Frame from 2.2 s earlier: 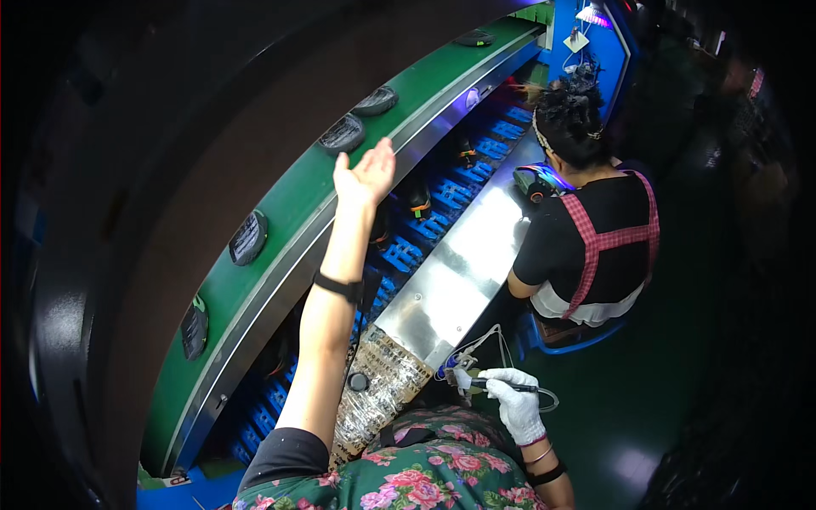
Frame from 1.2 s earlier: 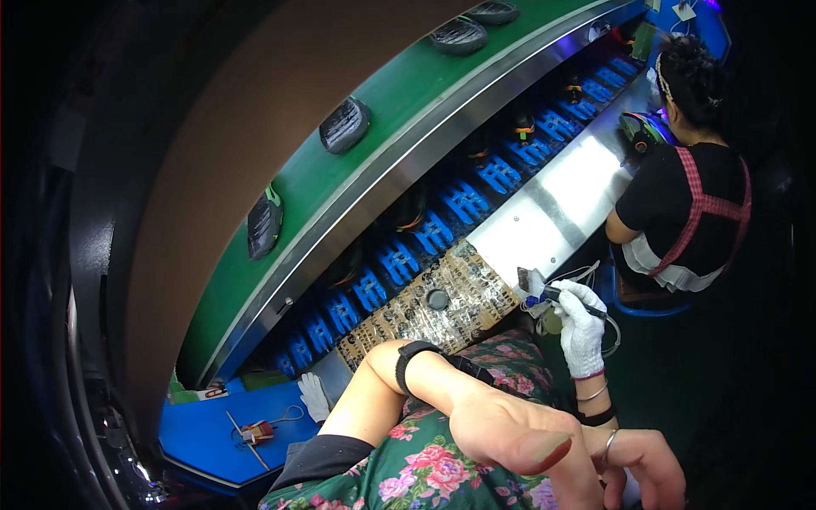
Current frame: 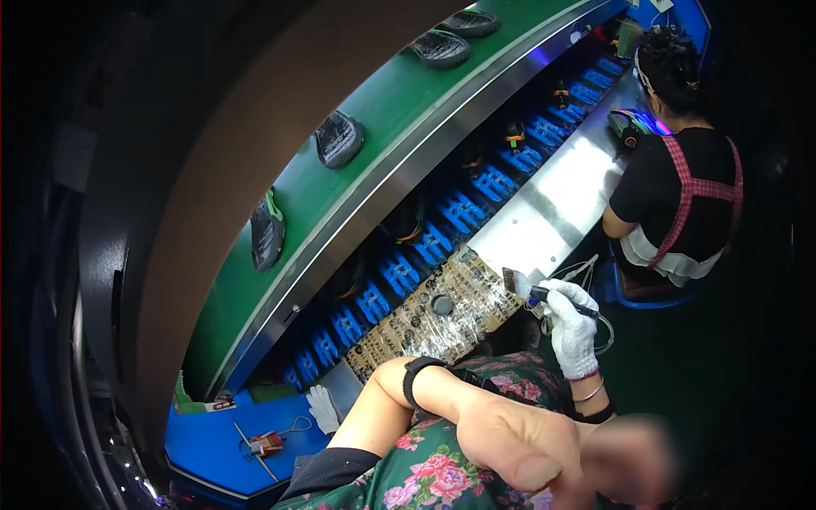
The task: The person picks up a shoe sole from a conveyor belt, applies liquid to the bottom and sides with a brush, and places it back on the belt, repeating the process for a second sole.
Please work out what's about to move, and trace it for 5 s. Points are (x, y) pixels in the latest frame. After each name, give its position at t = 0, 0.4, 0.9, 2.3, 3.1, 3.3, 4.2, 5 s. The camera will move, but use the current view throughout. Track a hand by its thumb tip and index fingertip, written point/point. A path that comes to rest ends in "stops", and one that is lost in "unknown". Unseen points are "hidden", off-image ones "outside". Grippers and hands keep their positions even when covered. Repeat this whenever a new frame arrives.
black shoe sole with orange and green trim: (468, 23) (468, 23) (464, 21) (447, 331) (461, 305) (468, 297) (492, 301) (479, 297)
black-handled glue brush with tube: (544, 296) (588, 272) (658, 251) (521, 279) (478, 279) (483, 267) (501, 223) (493, 236)
left hand: (543, 471)/outside (672, 286)/(687, 380) (538, 18)/outside (411, 242)/(422, 248) (396, 280)/(469, 275) (401, 275)/(474, 262) (435, 270)/(492, 258) (458, 267)/(496, 260)
right hand: (553, 296)/(550, 286) (596, 274)/(592, 264) (662, 251)/(663, 243) (538, 284)/(534, 269) (487, 288)/(484, 276) (486, 279)/(487, 268) (503, 260)/(500, 235) (503, 266)/(498, 246)

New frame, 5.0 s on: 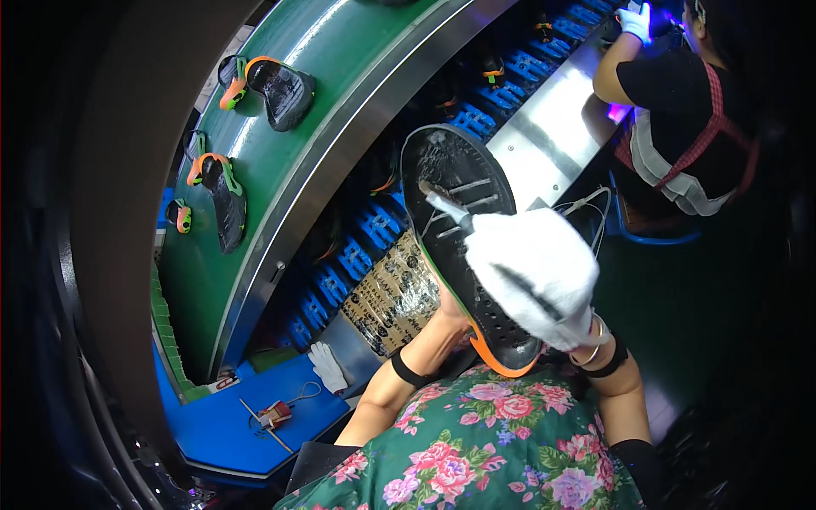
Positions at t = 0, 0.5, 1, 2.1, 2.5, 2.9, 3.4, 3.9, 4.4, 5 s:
black shoe sole with orange and green trim: (469, 246) (448, 236) (438, 223) (376, 218) (360, 220) (351, 219) (347, 213) (343, 214) (334, 202) (338, 199)
black-handled glue brush with tube: (478, 233) (464, 270) (469, 263) (436, 298) (445, 288) (444, 294) (442, 301) (448, 301) (450, 297) (430, 313)
left hand: (437, 246)/(485, 232) (408, 244)/(471, 231) (393, 236)/(465, 219) (373, 245)/(430, 228) (356, 239)/(412, 219) (340, 238)/(401, 216) (337, 233)/(396, 215) (339, 232)/(398, 216) (338, 225)/(396, 203) (321, 227)/(389, 203)
right hand: (493, 274)/(486, 252) (487, 293)/(470, 265) (474, 289)/(459, 270) (448, 312)/(439, 301) (454, 311)/(445, 297) (451, 313)/(445, 300) (452, 314)/(445, 297) (458, 317)/(452, 301) (460, 318)/(454, 300) (437, 340)/(412, 330)

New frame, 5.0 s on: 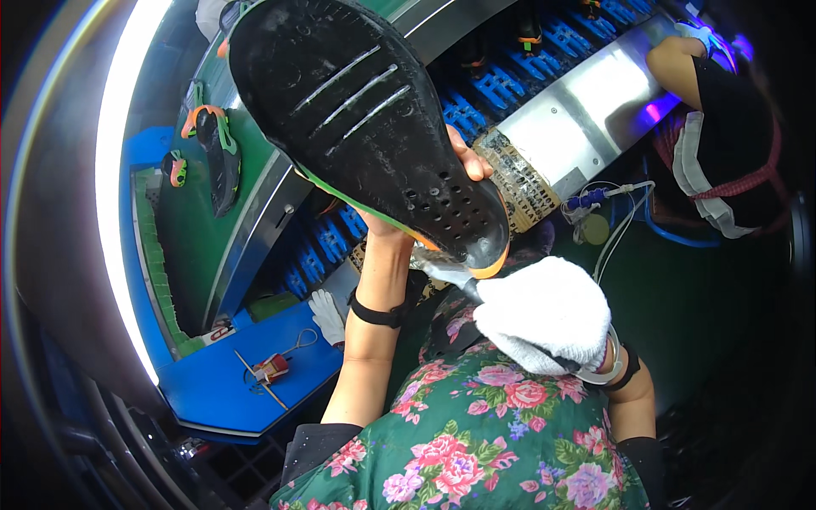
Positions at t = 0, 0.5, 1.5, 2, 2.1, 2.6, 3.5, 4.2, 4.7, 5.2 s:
black shoe sole with orange and green trim: (367, 130) (359, 140) (415, 133) (447, 143) (452, 143) (483, 163) (487, 206) (439, 133) (442, 123) (446, 121)
black-handled glue brush with tube: (482, 293) (509, 275) (484, 312) (484, 284) (482, 276) (474, 304) (462, 308) (516, 255) (507, 269) (513, 263)
left hand: (340, 167)/(436, 142) (334, 169)/(438, 144) (342, 136)/(464, 124) (332, 133)/(485, 124) (335, 131)/(489, 125) (388, 117)/(496, 138) (454, 136)/(497, 173) (387, 110)/(485, 136) (383, 117)/(489, 136) (380, 108)/(494, 128)
right hand: (484, 326)/(461, 316) (512, 298)/(516, 286) (498, 325)/(492, 311) (494, 304)/(493, 288) (489, 299)/(483, 284) (481, 320)/(470, 308) (474, 318)/(457, 306) (524, 265)/(520, 247) (516, 280)/(516, 264) (518, 275)/(519, 258)

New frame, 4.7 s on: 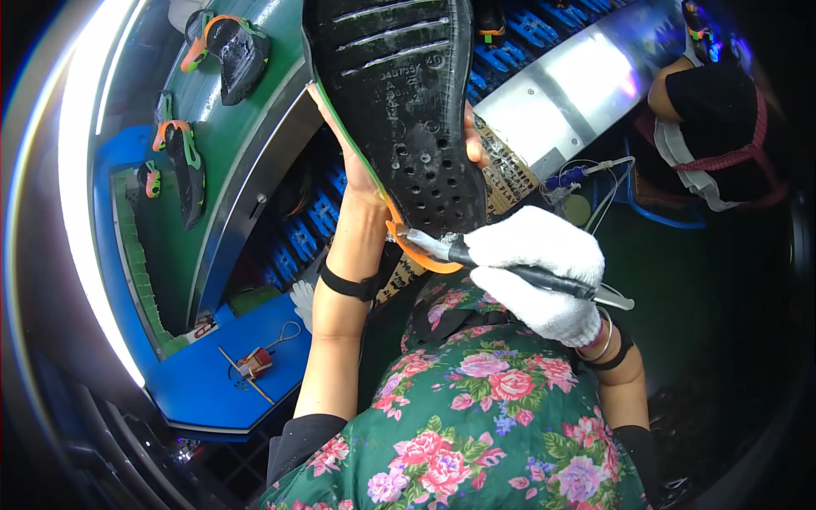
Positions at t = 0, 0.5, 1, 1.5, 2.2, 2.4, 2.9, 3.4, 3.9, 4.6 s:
black shoe sole with orange and green trim: (402, 102) (405, 100) (403, 101) (424, 108) (451, 92) (447, 91) (458, 85) (474, 115) (466, 188) (448, 162)
black-handled glue brush with tube: (478, 260) (485, 253) (487, 251) (489, 252) (503, 275) (499, 268) (513, 275) (476, 264) (447, 304) (489, 217)
left hand: (336, 99)/(456, 114) (333, 89)/(461, 105) (334, 90)/(457, 105) (329, 77)/(474, 81) (333, 52)/(497, 68) (330, 51)/(498, 68) (334, 43)/(510, 67) (370, 53)/(499, 103) (441, 109)/(484, 150) (393, 107)/(469, 116)
right hand: (488, 272)/(487, 255) (491, 267)/(491, 247) (487, 271)/(492, 247) (496, 274)/(500, 259) (509, 306)/(512, 293) (504, 296)/(509, 284) (518, 305)/(526, 292) (485, 292)/(477, 280) (462, 320)/(437, 306) (509, 239)/(501, 212)

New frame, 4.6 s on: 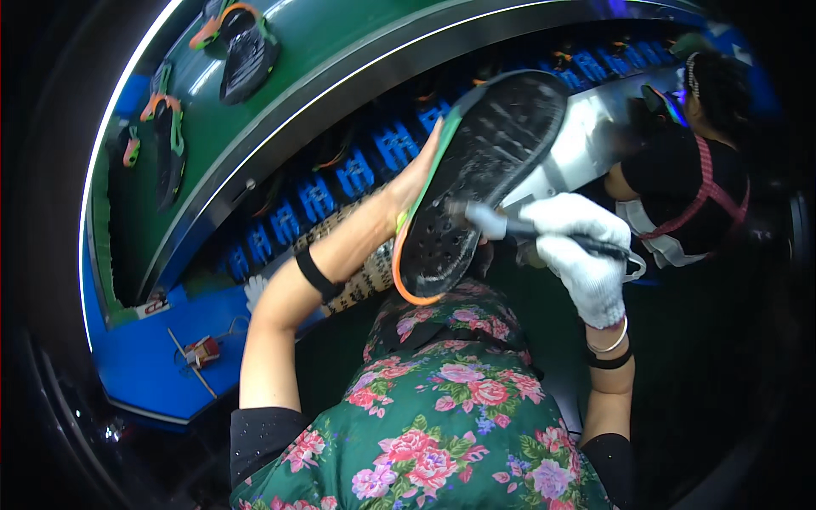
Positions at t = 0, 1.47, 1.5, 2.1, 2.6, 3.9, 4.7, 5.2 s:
black shoe sole with orange and green trim: (472, 178) (525, 173) (525, 174) (507, 147) (498, 101) (465, 110) (489, 134) (498, 159)
black-handled glue brush with tube: (525, 229) (600, 157) (590, 167) (581, 185) (562, 250) (534, 278) (493, 244) (452, 276)
left hand: (435, 117)/(500, 143) (455, 176)/(531, 175) (457, 179)/(532, 177) (455, 145)/(544, 150) (421, 103)/(560, 96) (389, 120)/(507, 94) (391, 123)/(481, 132) (403, 148)/(464, 153)
right hand: (537, 250)/(536, 227) (591, 229)/(603, 182) (582, 241)/(594, 184) (571, 243)/(580, 218) (559, 279)/(575, 256) (528, 293)/(536, 274) (498, 276)/(497, 263) (459, 324)/(448, 304)

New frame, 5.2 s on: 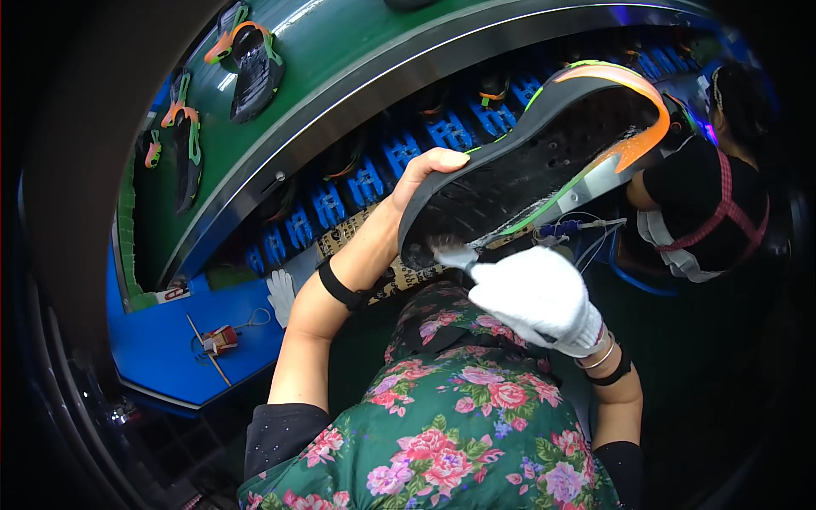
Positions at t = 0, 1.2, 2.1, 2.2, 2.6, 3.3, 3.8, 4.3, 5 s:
black shoe sole with orange and green trim: (529, 166) (483, 118) (490, 115) (486, 106) (483, 120) (592, 114) (664, 88) outside outside
black-handled glue brush with tube: (485, 273) (496, 287) (525, 286) (561, 299) (644, 262) (635, 246) (658, 247) (681, 260) (722, 241)
left hand: (443, 152)/(499, 159) (402, 116)/(508, 125) (416, 109)/(513, 121) (413, 99)/(514, 107) (430, 150)/(505, 135) (541, 191)/(594, 113) (543, 40)/(674, 108) outside unknown
right hand: (489, 319)/(481, 298) (495, 311)/(495, 287) (514, 304)/(511, 280) (565, 309)/(557, 282) (652, 266)/(653, 252) (643, 247)/(641, 234) (662, 245)/(662, 233) (683, 258)/(685, 250) (723, 245)/(727, 235)

